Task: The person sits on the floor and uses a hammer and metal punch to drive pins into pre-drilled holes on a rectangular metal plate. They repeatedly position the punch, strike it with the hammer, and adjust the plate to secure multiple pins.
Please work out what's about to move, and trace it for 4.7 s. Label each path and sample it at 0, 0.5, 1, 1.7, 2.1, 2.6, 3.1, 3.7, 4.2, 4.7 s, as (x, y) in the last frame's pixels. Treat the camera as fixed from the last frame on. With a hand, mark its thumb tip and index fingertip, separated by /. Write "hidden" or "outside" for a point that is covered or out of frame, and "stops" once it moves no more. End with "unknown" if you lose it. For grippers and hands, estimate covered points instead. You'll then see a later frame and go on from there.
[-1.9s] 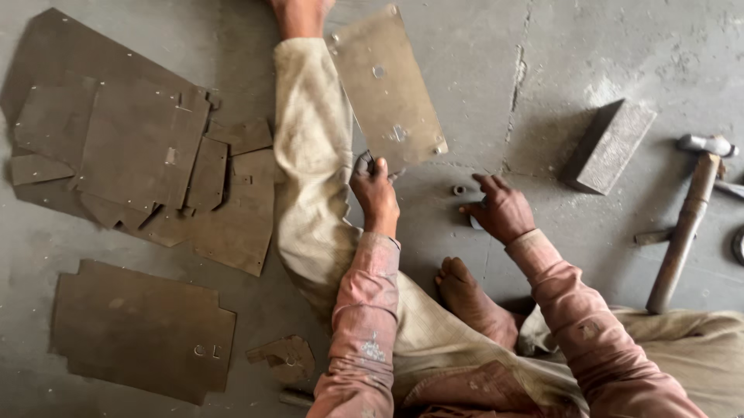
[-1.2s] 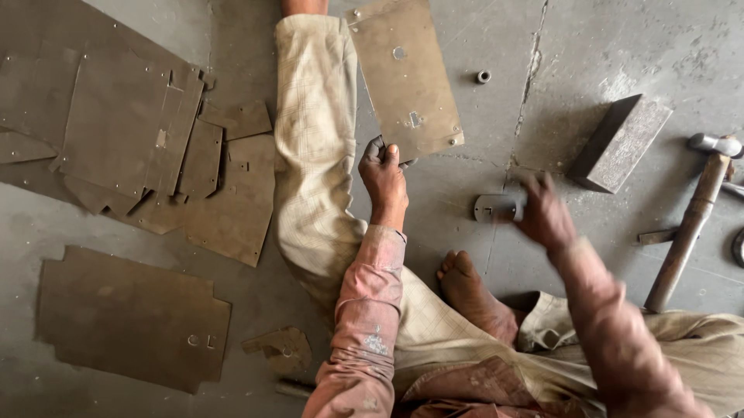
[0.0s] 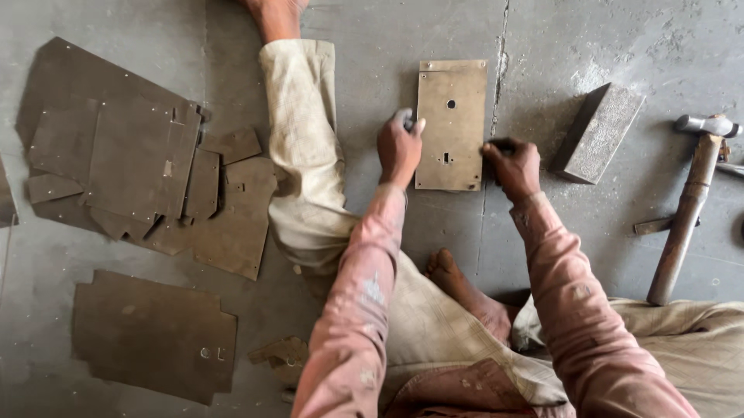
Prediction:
rectangular metal plate with keyhole: (451, 125) (453, 105) (452, 110) (451, 107) (452, 110) (450, 112) stops
cylindrical metal punch: (407, 121) (407, 98) (406, 102) (406, 100) (405, 102) (406, 105) (413, 97) (460, 118) (431, 69) (434, 70)
ball-peen hammer with wooden handle: (691, 203) (691, 203) (691, 203) (691, 203) (691, 203) (691, 203) (691, 203) (691, 203) (662, 211) (659, 209)
left hand: (423, 123)/(412, 117) (424, 93)/(418, 93) (423, 95)/(419, 92) (422, 95)/(417, 95) (422, 100)/(417, 100) (422, 101)/(416, 102) (431, 95)/(426, 92) (462, 127)/(467, 117) (438, 72)/(433, 58) (441, 71)/(434, 56)
right hand: (485, 148)/(487, 146) (483, 116)/(485, 118) (484, 116)/(483, 117) (482, 117)/(483, 117) (482, 119)/(484, 119) (481, 121)/(483, 120) (529, 111)/(514, 105) (579, 175)/(591, 161) (640, 231)/(675, 225) (636, 222)/(654, 220)

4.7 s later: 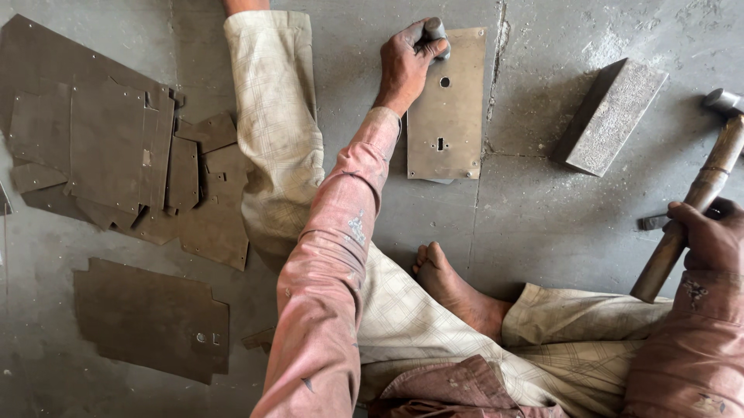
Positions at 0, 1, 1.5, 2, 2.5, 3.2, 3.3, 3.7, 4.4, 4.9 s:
rectangular metal plate with keyhole: (445, 104) (445, 104) (445, 104) (445, 104) (445, 104) (445, 104) (445, 104) (445, 104) (445, 104) (446, 89)
cylindrical metal punch: (437, 38) (450, 40) (452, 42) (455, 28) (460, 35) (462, 28) (461, 39) (450, 24) (456, 29) (403, 86)
ball-peen hammer with wooden handle: (702, 192) (576, 117) (591, 51) (606, 54) (591, 44) (528, 88) (619, 47) (549, 81) (530, 85) (550, 266)
left hand: (445, 40)/(437, 21) (456, 51)/(447, 25) (456, 49)/(450, 22) (458, 47)/(453, 23) (461, 45)/(459, 20) (464, 42)/(460, 15) (465, 42)/(460, 19) (456, 28)/(449, 11) (461, 44)/(460, 27) (428, 89)/(407, 89)
right hand: (673, 206)/(695, 202) (559, 168)/(589, 142) (562, 120)/(580, 102) (572, 133)/(605, 118) (588, 91)/(576, 134) (549, 123)/(555, 111) (569, 111)/(574, 110) (552, 133)/(569, 120) (529, 116)/(539, 102) (535, 259)/(546, 262)

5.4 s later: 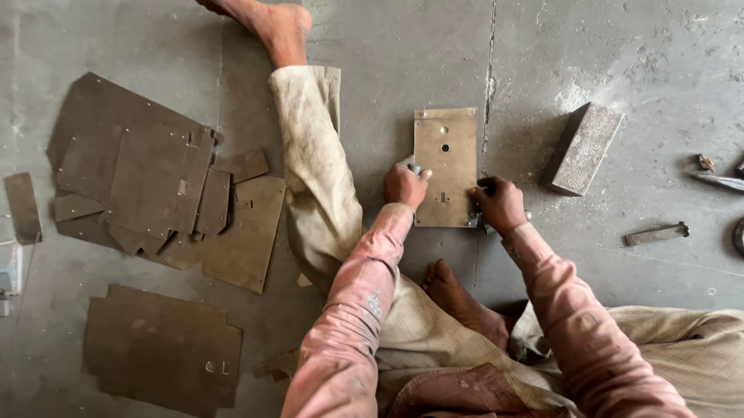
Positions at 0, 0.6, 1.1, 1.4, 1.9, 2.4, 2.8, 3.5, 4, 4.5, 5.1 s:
rectangular metal plate with keyhole: (445, 167) (445, 148) (443, 143) stops
cylindrical metal punch: (415, 170) (408, 155) (404, 154) (406, 129) (435, 127) (438, 128) (449, 127) (450, 125) (446, 126) (446, 135) (432, 126)
ball-peen hammer with wooden handle: (531, 278) (517, 264) (517, 264) (517, 264) (543, 310) (548, 312) (638, 174) (574, 146) (511, 170) (534, 144) (567, 172)
left hand: (430, 171)/(415, 160) (426, 157)/(410, 144) (423, 151)/(404, 144) (422, 132)/(417, 122) (447, 134)/(440, 124) (450, 136)/(441, 123) (457, 137)/(448, 118) (454, 137)/(449, 120) (450, 137)/(447, 121) (448, 136)/(443, 118) (444, 132)/(433, 124)
right hand: (474, 188)/(480, 181) (472, 176)/(479, 173) (472, 170)/(478, 167) (494, 187)/(505, 180) (540, 288)/(537, 288) (532, 299)/(529, 302) (605, 219)/(619, 201) (510, 179)/(525, 163) (513, 180)/(526, 178) (528, 175)/(539, 168) (552, 192)/(566, 189)

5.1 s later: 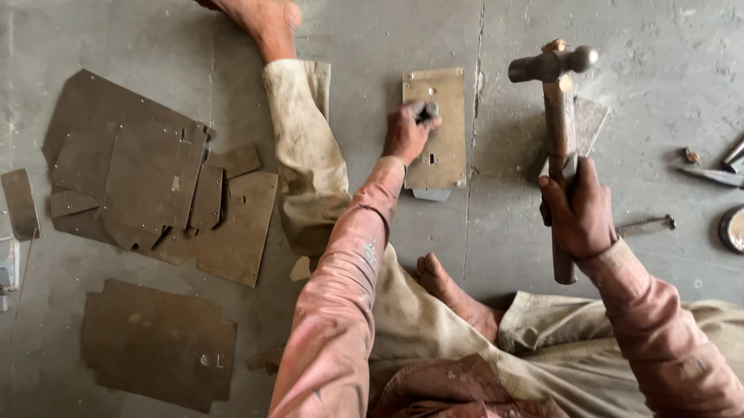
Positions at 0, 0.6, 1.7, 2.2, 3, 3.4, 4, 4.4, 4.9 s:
rectangular metal plate with keyhole: (435, 129) (435, 129) (387, 105) (417, 105) stops
cylindrical metal punch: (428, 113) (395, 117) (375, 161) (374, 151) (367, 145) (366, 146) (386, 125) stops
ball-peen hammer with wooden handle: (561, 157) (526, 191) (481, 235) stops
left hand: (440, 118)/(429, 111) (405, 110)/(402, 109) (371, 142)/(374, 149) (378, 134)/(377, 140) (385, 141)/(381, 151) (383, 138)/(375, 154) (399, 129)/(390, 119) stops
right hand: (547, 178)/(562, 175) (516, 210)/(530, 204) (444, 134)/(441, 131) (457, 131)/(450, 115) (452, 122)/(449, 128) (453, 127)/(451, 133) stops

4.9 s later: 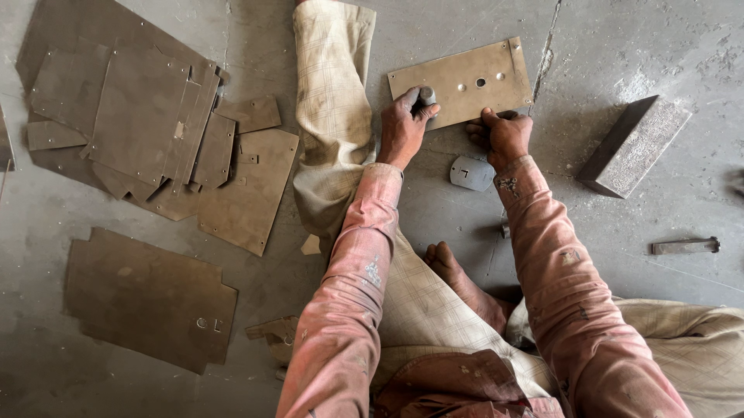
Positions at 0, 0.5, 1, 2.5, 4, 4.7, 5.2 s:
rectangular metal plate with keyhole: (460, 85) (455, 84) (455, 84) (455, 84) (492, 102) (523, 64) (464, 81)
cylindrical metal punch: (425, 98) (424, 103) (429, 98) (431, 115) (422, 120) (417, 121) (388, 95)
ball-peen hammer with wooden handle: (507, 231) (507, 231) (560, 266) (554, 126) (540, 303) stops
left hand: (439, 105)/(427, 87) (435, 109)/(424, 90) (437, 109)/(428, 91) (434, 116)/(433, 99) (429, 108)/(428, 102) (436, 112)/(429, 119) (396, 95)/(393, 93)
right hand: (486, 105)/(482, 113) (503, 140)/(517, 144) (545, 267)/(553, 265) (536, 163)/(556, 162) (535, 165)/(572, 128) (570, 97)/(563, 77) (522, 117)/(512, 120)

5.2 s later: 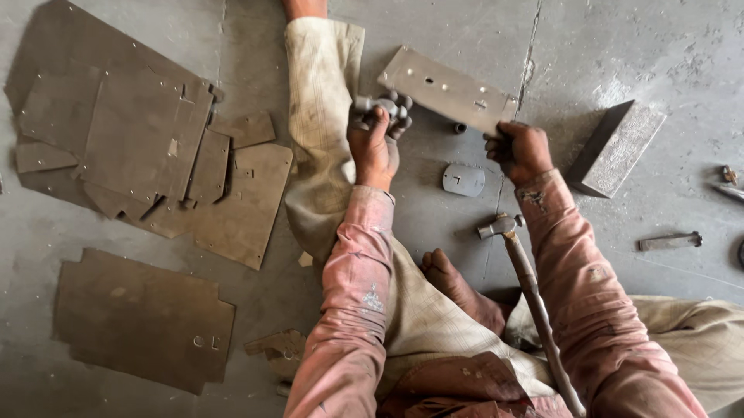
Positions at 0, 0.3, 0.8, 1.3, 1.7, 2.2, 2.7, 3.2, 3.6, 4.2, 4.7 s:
cylindrical metal punch: (378, 107) (379, 103) (378, 106) (411, 101) (456, 107) (460, 108) (462, 110) (462, 112) (464, 111) (463, 120) (456, 123)
ball-peen hammer with wooden handle: (535, 308) (535, 308) (535, 308) (535, 308) (535, 308) (535, 308) (535, 308) (535, 308) (553, 285) (594, 147) (639, 130)
left hand: (386, 106)/(382, 104) (383, 103)/(378, 92) (382, 102)/(378, 100) (419, 105)/(415, 89) (468, 115)/(460, 102) (469, 118)/(462, 102) (471, 120)/(461, 104) (464, 123)/(461, 104) (467, 121)/(462, 105) (464, 124)/(464, 104) (461, 129)/(462, 110)
right hand: (505, 125)/(496, 128) (490, 131)/(485, 136) (493, 128)/(488, 135) (485, 138)/(481, 142) (482, 138)/(482, 144) (481, 136)/(480, 141) (479, 137)/(478, 140) (510, 167)/(527, 169) (539, 284)/(537, 273) (571, 186)/(582, 179) (581, 174)/(584, 173)

